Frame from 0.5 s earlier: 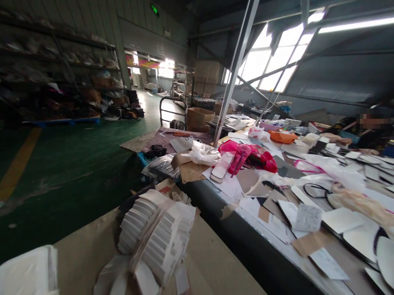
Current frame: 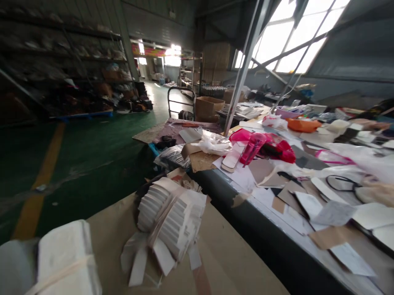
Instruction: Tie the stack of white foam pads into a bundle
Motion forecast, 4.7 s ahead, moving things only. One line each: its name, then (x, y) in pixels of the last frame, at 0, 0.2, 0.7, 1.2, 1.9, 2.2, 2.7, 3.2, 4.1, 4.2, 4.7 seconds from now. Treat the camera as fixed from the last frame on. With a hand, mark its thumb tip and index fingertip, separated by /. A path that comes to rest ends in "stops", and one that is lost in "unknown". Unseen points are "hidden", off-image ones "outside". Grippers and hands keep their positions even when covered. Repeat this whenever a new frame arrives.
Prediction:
tan strip: (201, 281) (201, 281) (201, 281) (201, 281) (201, 281) (201, 281) outside outside outside outside outside

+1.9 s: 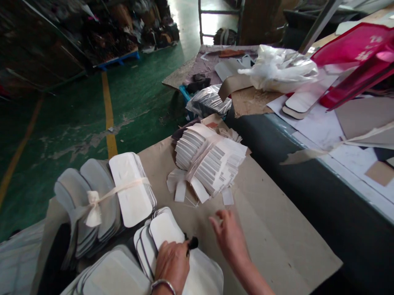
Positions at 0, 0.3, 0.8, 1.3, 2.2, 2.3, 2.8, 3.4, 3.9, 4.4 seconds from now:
black fabric strip: (192, 243) (192, 243) (192, 243) (191, 243) (191, 240) (192, 241) (189, 248) (194, 242) (197, 240) (199, 233)
tan strip: (239, 243) (239, 243) (236, 242) (233, 239) (189, 244) (173, 242) (168, 239) (175, 231) (206, 242) (194, 244)
left hand: (181, 250)/(189, 251) (181, 249)/(187, 254) (181, 248)/(188, 253) (180, 249)/(188, 252) (182, 247)/(188, 250) (182, 246)/(187, 251) (182, 241)/(187, 228) (187, 245)/(194, 247) (186, 242)/(192, 246) (188, 241)/(193, 237)
right hand: (212, 221)/(214, 219) (234, 214)/(236, 220) (233, 217)/(238, 218) (243, 215)/(244, 220) (207, 247)/(208, 237) (187, 247)/(188, 239) (187, 236)/(190, 246) (196, 238)/(195, 238) (195, 242)/(186, 232) (191, 230)/(188, 240)

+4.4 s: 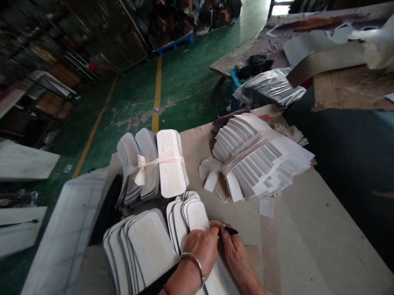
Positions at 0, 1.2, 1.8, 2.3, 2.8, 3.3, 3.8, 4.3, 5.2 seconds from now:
black fabric strip: (227, 232) (217, 219) (222, 220) (206, 246) (199, 234) outside (202, 249) (204, 250) (200, 260)
tan strip: (251, 257) (216, 232) (220, 254) (211, 256) (210, 238) (201, 261) (206, 266) (202, 264) (197, 255)
left hand: (214, 235)/(218, 232) (207, 215)/(214, 213) (219, 224)/(223, 233) (189, 268)/(201, 245) (189, 250)/(196, 254) (205, 260)/(200, 243) (195, 251)/(199, 251) (199, 246)/(198, 264) (188, 260)/(192, 264)
right hand: (221, 226)/(214, 233) (211, 239)/(207, 230) (201, 263)/(204, 269) (201, 258)/(198, 251) (211, 261)/(208, 244) (205, 267)/(194, 237) (210, 252)/(201, 248) (210, 251)/(202, 249) (206, 260)/(201, 251)

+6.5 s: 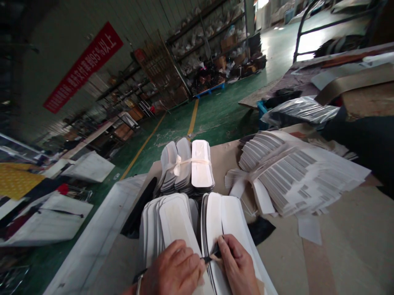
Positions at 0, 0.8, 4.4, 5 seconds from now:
black fabric strip: (207, 259) (160, 268) (213, 251) (211, 253)
left hand: (203, 269)/(205, 266) (209, 255)/(215, 252) (202, 241)/(208, 253) (201, 247)/(203, 260)

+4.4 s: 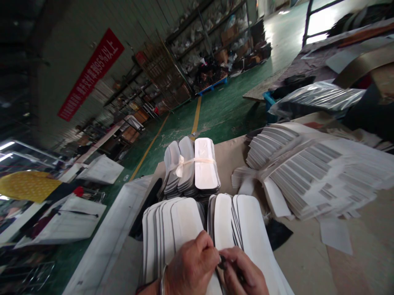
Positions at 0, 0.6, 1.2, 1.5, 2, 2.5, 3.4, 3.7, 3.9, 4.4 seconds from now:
black fabric strip: (222, 263) (219, 266) (209, 265) (210, 266) (209, 270) (209, 271) (216, 288) (215, 281) (218, 285) (163, 280)
tan strip: hidden hidden (222, 265) (219, 264) (225, 263) (227, 269) (235, 275) (232, 268) (236, 271) (262, 276)
left hand: (208, 252)/(215, 266) (207, 258)/(210, 273) (194, 266)/(201, 280) (198, 266)/(202, 279) (195, 271)/(201, 284) (205, 274)/(207, 270) (218, 273)/(217, 284) (216, 271)/(217, 277) (218, 272)/(219, 276) (243, 273)/(247, 267)

